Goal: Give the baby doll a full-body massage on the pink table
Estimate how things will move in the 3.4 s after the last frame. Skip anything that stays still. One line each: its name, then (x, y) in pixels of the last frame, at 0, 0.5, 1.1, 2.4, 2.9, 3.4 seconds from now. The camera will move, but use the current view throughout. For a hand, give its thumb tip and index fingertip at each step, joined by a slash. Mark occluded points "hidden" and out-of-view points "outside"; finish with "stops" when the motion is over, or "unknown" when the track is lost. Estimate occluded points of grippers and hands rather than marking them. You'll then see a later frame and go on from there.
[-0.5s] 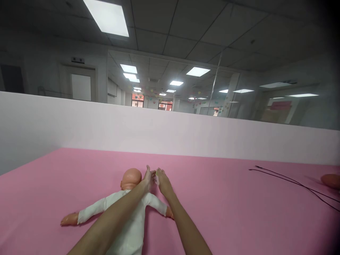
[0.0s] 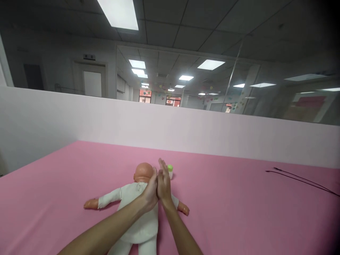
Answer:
left hand: (159, 171)/(174, 180) (142, 182)/(147, 179) (135, 192)/(136, 195) (129, 216)/(132, 221) unknown
right hand: (157, 170)/(157, 160) (149, 180)/(148, 172) (147, 193)/(145, 194) (145, 213)/(140, 215) (148, 219)/(140, 221) (145, 223)/(139, 231)

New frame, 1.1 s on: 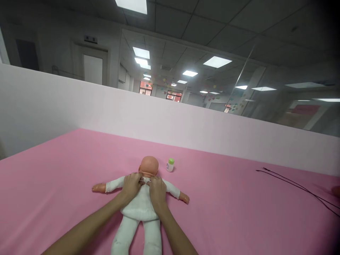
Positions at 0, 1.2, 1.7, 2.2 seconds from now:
left hand: (140, 182)/(141, 185) (135, 202)/(138, 207) unknown
right hand: (151, 183)/(148, 185) (150, 201)/(146, 202) (153, 207)/(146, 208) (150, 210)/(145, 216)

